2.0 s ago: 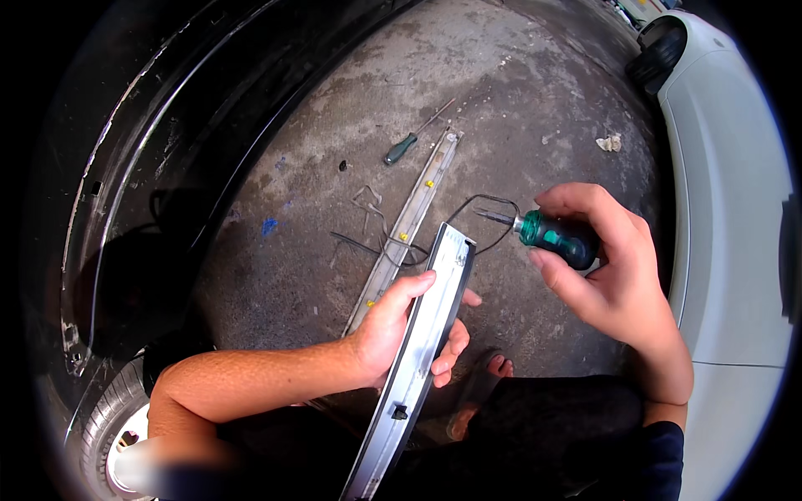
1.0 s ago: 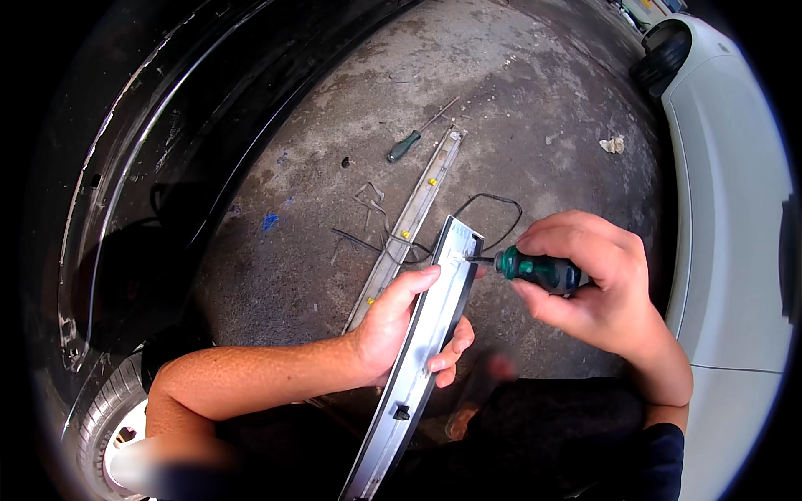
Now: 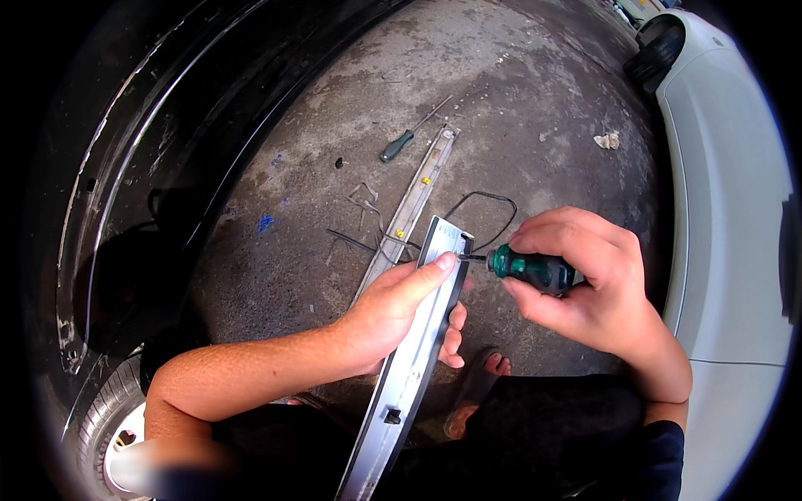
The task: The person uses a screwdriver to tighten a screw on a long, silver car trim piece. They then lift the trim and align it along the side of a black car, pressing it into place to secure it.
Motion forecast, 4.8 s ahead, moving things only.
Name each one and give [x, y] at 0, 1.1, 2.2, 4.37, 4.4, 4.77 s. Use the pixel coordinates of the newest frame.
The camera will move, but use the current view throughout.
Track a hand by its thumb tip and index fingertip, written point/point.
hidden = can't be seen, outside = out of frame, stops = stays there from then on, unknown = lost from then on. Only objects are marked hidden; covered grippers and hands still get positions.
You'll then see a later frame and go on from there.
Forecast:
long silver and black car trim piece: [403, 363] [407, 361] [407, 360] [381, 393] stops
stubby green and black screwdriver: [524, 268] [515, 276] [527, 264] [461, 310] [461, 306] [451, 314]
left hand: [447, 252]/[467, 289] [436, 243]/[469, 294] [447, 248]/[470, 295] [409, 283]/[415, 309] [407, 284]/[414, 310] [407, 293]/[415, 318]
right hand: [518, 282]/[524, 252] [506, 291]/[518, 257] [523, 282]/[530, 246] [455, 311]/[462, 295] [452, 309]/[461, 296] [449, 328]/[452, 310]

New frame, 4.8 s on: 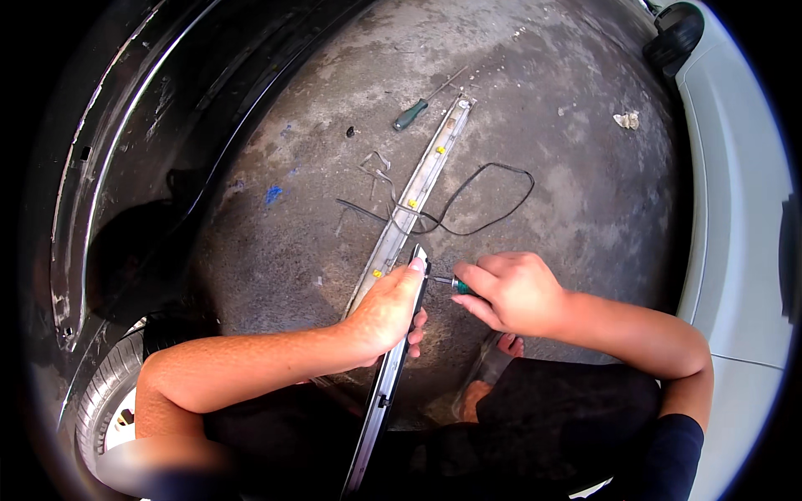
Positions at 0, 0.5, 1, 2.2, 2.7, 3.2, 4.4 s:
long silver and black car trim piece: [387, 372] [386, 371] [387, 368] [386, 353] [386, 354] [385, 361] [385, 351]
stubby green and black screwdriver: [462, 286] [467, 285] [476, 291] [461, 257] [462, 265] [469, 276] [459, 258]
left hand: [416, 262]/[425, 290] [418, 261]/[428, 288] [424, 249]/[430, 279] [423, 232]/[428, 261] [421, 244]/[426, 269] [424, 250]/[430, 267] [417, 232]/[427, 254]
right hand: [461, 301]/[464, 282] [460, 298]/[457, 277] [459, 287]/[456, 279] [462, 269]/[462, 240] [451, 277]/[459, 267] [451, 280]/[451, 265] [467, 278]/[447, 254]

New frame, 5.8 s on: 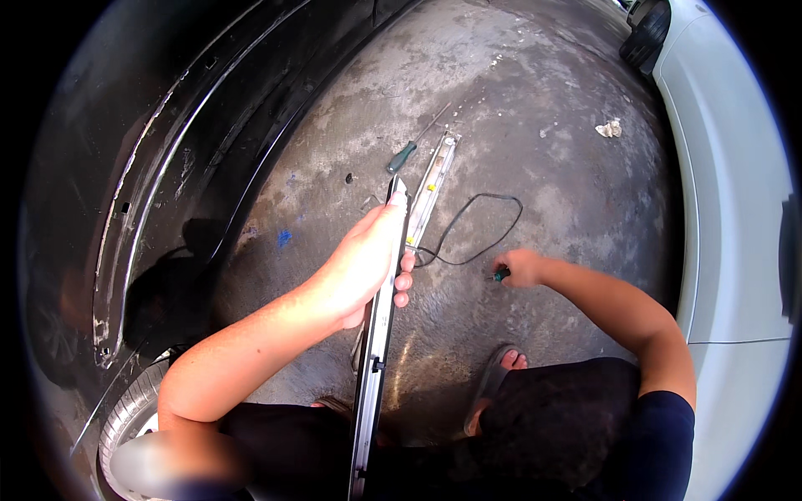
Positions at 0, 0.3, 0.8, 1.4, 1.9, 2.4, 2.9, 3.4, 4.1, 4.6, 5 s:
long silver and black car trim piece: [378, 338] [386, 290] [557, 89] [406, 115] [324, 211] [286, 239] [276, 133] [314, 114] [302, 391] [313, 371] [274, 368]
left hand: [399, 199]/[413, 225] [425, 85]/[443, 131] unknown
right hand: [505, 282]/[497, 270] [507, 258]/[502, 247] [573, 304]/[328, 289] [522, 151]/[507, 100] [559, 62]/[626, 3] [565, 27]/[517, 27] outside/[425, 2] [462, 19]/[435, 6] [517, 78]/[524, 84] [498, 70]/[491, 79] [517, 29]/[493, 28]

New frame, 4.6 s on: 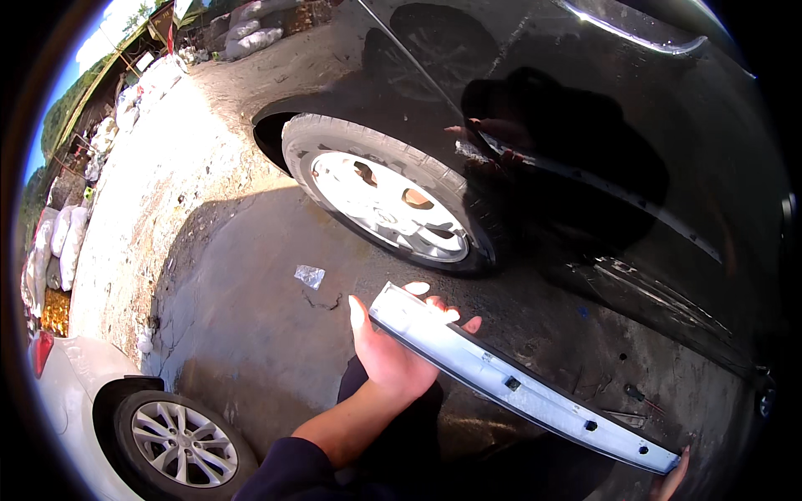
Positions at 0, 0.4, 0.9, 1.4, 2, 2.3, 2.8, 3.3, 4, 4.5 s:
long silver and black car trim piece: [526, 396] [573, 411] [658, 452] hidden [460, 333] [514, 402] [592, 413] [559, 400] [514, 420] [497, 410]
left hand: [348, 298]/[420, 288] [375, 292]/[425, 284] [487, 327]/[509, 331] [544, 401]/[559, 383] [404, 339]/[479, 309] [384, 288]/[429, 293] [421, 290]/[431, 295] [393, 285]/[424, 302] [431, 309]/[485, 326] [429, 325]/[490, 337]
right hand: [685, 449]/[681, 444] [705, 463]/[708, 449] unknown

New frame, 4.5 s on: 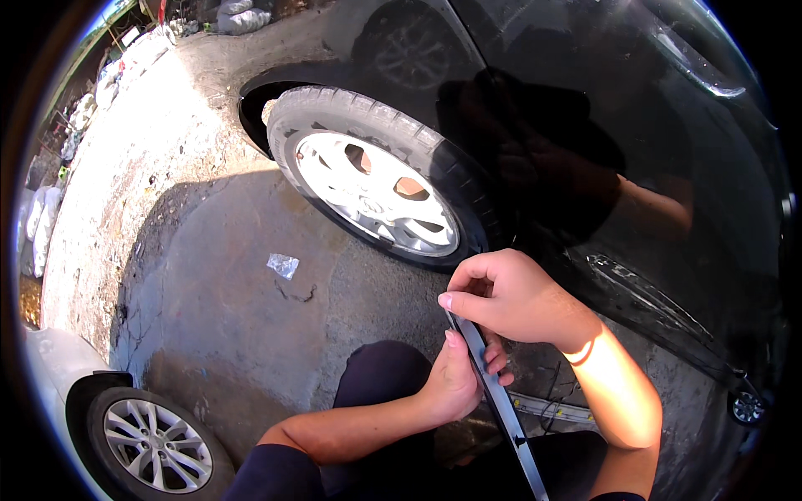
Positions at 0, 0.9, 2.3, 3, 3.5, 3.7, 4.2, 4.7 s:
long silver and black car trim piece: [504, 411] [498, 418] [453, 403] [412, 415] [411, 426] [409, 428] [394, 432] [383, 423]
thin black adhesive strip: [454, 318] [466, 329] [479, 424] [514, 457] [554, 427] [478, 419] [481, 466] [615, 449]
left hand: [431, 322]/[491, 336] [432, 327]/[489, 346] [359, 269]/[414, 298] [235, 264]/[279, 280] [221, 269]/[260, 284] [228, 263]/[262, 280] [231, 254]/[258, 274] [181, 244]/[199, 260]
right hand: [450, 303]/[455, 302] [466, 314]/[468, 315] [515, 451]/[519, 441] [621, 443]/[618, 439] [641, 396]/[646, 376] [519, 444]/[501, 417] [511, 466]/[522, 462] [664, 440]/[669, 436]

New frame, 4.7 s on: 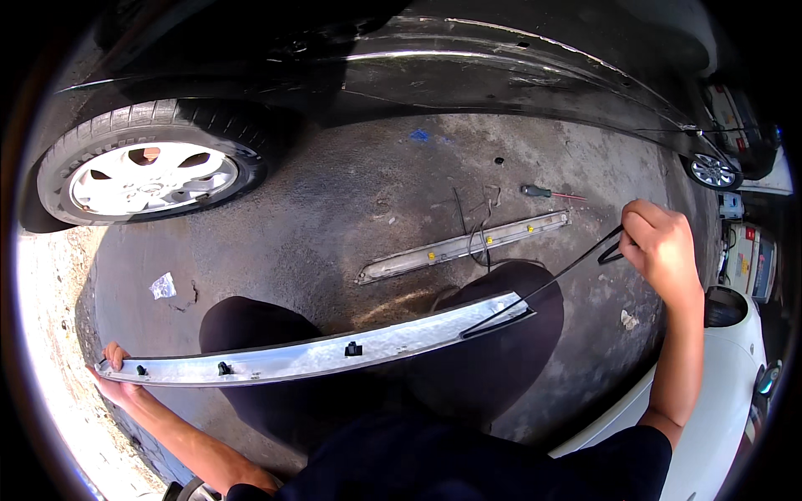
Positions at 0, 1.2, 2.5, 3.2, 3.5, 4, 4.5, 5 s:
long silver and black car trim piece: [328, 356] [307, 387] [535, 238] [577, 106] [600, 102] [599, 92] [593, 102] [580, 97]
thin black adhesive strip: [564, 272] [63, 351] hidden hidden hidden hidden hidden hidden
left hand: [85, 359]/[101, 357] [81, 371]/[95, 370] [96, 243]/[128, 238] [144, 139]/[171, 117] [160, 152]/[186, 100] [197, 151]/[210, 102] [221, 189]/[227, 115] [222, 184]/[240, 114]
right hand: [630, 237]/[634, 231] [194, 279]/[208, 261] [666, 261]/[665, 220] [679, 142]/[665, 126] [679, 133]/[670, 124] [675, 133]/[674, 128] stops

